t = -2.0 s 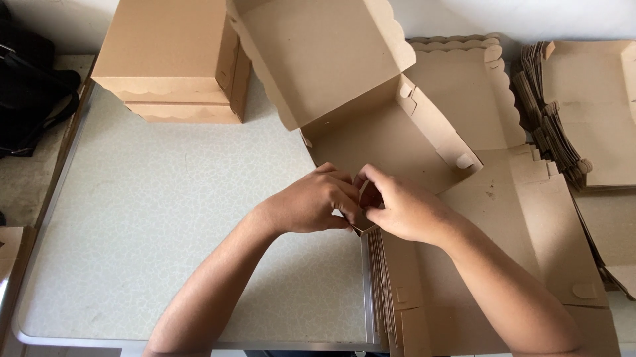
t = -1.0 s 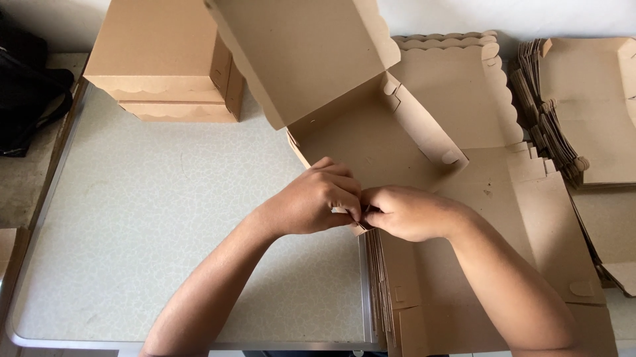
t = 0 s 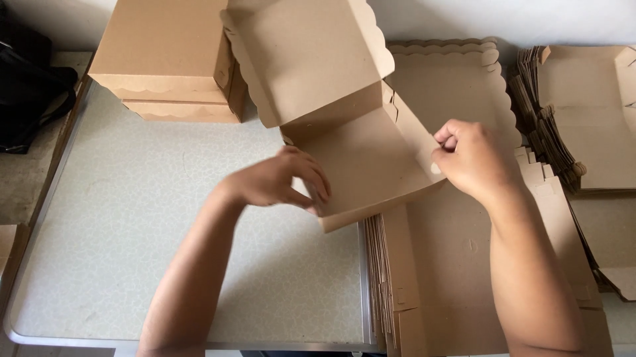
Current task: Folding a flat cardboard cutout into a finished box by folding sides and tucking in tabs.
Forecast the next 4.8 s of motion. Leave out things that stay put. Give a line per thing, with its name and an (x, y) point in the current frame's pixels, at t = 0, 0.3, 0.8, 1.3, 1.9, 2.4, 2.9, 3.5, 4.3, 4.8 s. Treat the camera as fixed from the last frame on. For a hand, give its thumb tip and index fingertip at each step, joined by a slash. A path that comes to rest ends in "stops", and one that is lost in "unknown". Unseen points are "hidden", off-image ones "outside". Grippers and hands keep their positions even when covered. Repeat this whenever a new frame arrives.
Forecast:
brown cardboard box with scalloped lid: (336, 114) (333, 119) (322, 132) (341, 150) (338, 172) (333, 207) (347, 199) (346, 200) (355, 205) (352, 207)
left hand: (315, 214)/(325, 204) (275, 170)/(285, 136) (278, 133)/(272, 120) (288, 150)/(293, 138) (281, 145)/(249, 164) (356, 140)/(342, 134) (370, 137)/(366, 145) (373, 142)/(360, 157) (356, 154)/(365, 160) (370, 148)/(368, 148)
right hand: (441, 153)/(437, 147) (423, 178)/(412, 144) (398, 182)/(401, 161) (418, 112)/(428, 86) (438, 99)/(443, 66) (379, 142)/(380, 125) (403, 138)/(392, 130) (399, 144)/(400, 139) (392, 152)/(390, 147) (409, 152)/(405, 148)

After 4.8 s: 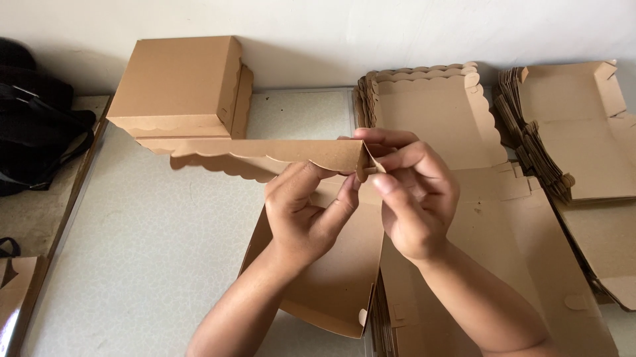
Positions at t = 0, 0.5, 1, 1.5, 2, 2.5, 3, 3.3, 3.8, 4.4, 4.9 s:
brown cardboard box with scalloped lid: (338, 228) (332, 226) (329, 227) (330, 229) (357, 183) (373, 203) (375, 223) (382, 242) (378, 242) stops
left hand: (352, 174)/(350, 174) (348, 170)/(347, 172) (344, 167)/(355, 157) (351, 174)/(347, 189) (308, 158)/(308, 164) (274, 142)/(280, 137) (328, 163)/(329, 162) (361, 195)/(369, 200) (358, 198)/(346, 208) (342, 195)/(335, 204) (351, 194)/(339, 197)
right hand: (384, 177)/(381, 173) (363, 180)/(366, 174) (356, 180)/(363, 172) (361, 182)/(374, 184) (497, 80)/(510, 70) (487, 85)/(490, 57) (344, 244)/(370, 177) (393, 202)/(416, 201) (385, 196)/(386, 205) (368, 181)/(373, 207) (370, 201)/(378, 204)

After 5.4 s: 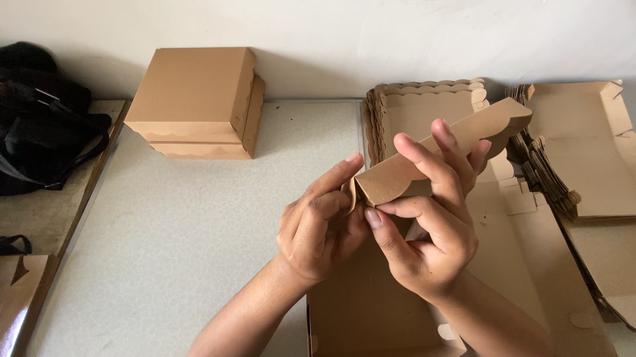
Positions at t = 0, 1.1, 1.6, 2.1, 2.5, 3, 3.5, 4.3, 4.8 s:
brown cardboard box with scalloped lid: (383, 253) (381, 250) (380, 249) (379, 249) (378, 250) (374, 249) (362, 212) (350, 217) (358, 227)
left hand: (363, 208)/(345, 205) (356, 200)/(349, 207) (360, 200)/(354, 197) (350, 203)/(350, 201) (363, 209)/(362, 202) (350, 204)/(333, 206) (245, 132)/(252, 139) (281, 182)/(298, 158) (300, 154)/(300, 155)
right hand: (379, 206)/(383, 221) (390, 198)/(388, 210) (386, 195)/(390, 206) (386, 200)/(392, 208) (393, 201)/(390, 206) (376, 189)/(355, 197) (447, 123)/(488, 82) (455, 159)/(456, 136) (408, 151)/(417, 148)

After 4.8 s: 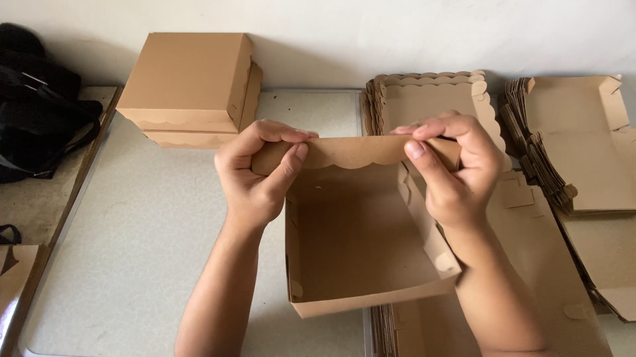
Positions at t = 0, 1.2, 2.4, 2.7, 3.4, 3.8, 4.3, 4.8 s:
brown cardboard box with scalloped lid: (360, 218) (352, 218) (351, 168) (366, 140) (364, 110) (360, 113) (364, 129) (363, 151)
left hand: (301, 143)/(301, 144) (352, 174)/(350, 177) (286, 148)/(277, 129) (293, 149)/(298, 119) (272, 102)/(279, 85) (327, 128)/(287, 86) (330, 130)/(292, 96) (307, 202)/(270, 121)
right hand: (412, 140)/(421, 138) (361, 193)/(362, 184) (458, 98)/(456, 86) (478, 80)/(482, 73) (449, 103)/(445, 84) (430, 117)/(419, 95) (420, 124)/(419, 116) (425, 134)/(424, 129)

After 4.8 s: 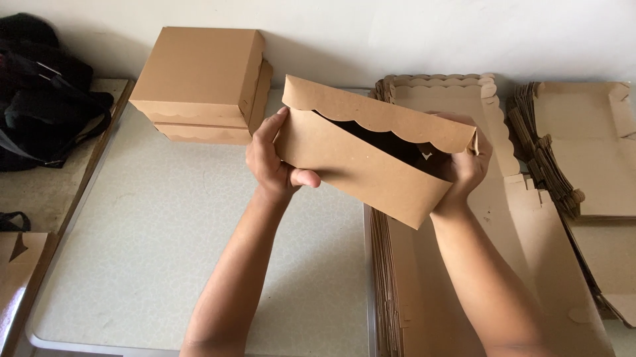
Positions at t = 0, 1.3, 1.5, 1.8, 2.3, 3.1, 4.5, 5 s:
brown cardboard box with scalloped lid: (373, 149) (392, 132) (389, 136) (389, 144) (371, 138) (350, 149) (314, 119) (317, 123)
left hand: (317, 198)/(282, 116) (337, 166)/(310, 104) (334, 165)/(299, 102) (335, 173)/(303, 81) (306, 154)/(274, 65) (371, 194)/(357, 130) (351, 143)/(348, 122) (364, 153)/(366, 133)
right hand: (435, 134)/(434, 129) (430, 110)/(438, 99) (432, 108)/(434, 94) (444, 109)/(438, 95) (489, 134)/(488, 84) (416, 134)/(414, 111) (365, 139)/(384, 114) (384, 133)/(378, 107)

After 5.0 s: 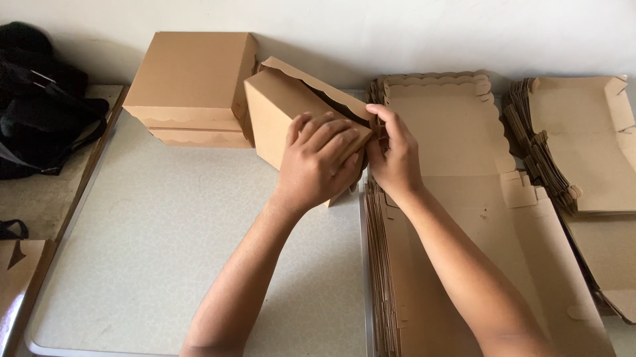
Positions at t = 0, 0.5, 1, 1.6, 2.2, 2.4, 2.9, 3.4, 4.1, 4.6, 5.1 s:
brown cardboard box with scalloped lid: (310, 124) (314, 123) (300, 122) (299, 120) (298, 121) (296, 122) (290, 121) (288, 120) (306, 116) (355, 135) (374, 163)
left hand: (357, 153)/(359, 132) (362, 158)/(367, 143) (347, 142)/(346, 121) (349, 146)/(340, 124) (346, 146)/(347, 142) (350, 147)/(351, 144) (351, 145)/(341, 150) (350, 146)/(337, 156) (341, 154)/(343, 152) (276, 110)/(275, 74) (315, 145)/(304, 81)
right hand: (378, 133)/(371, 107) (369, 127)/(377, 111) (365, 129)/(362, 109) (354, 150)/(367, 126) (351, 150)/(358, 152) (348, 150)/(361, 151) (341, 150)/(355, 149) (345, 153)/(360, 148) (330, 159)/(363, 122) (422, 134)/(436, 69) (466, 122)/(448, 57)

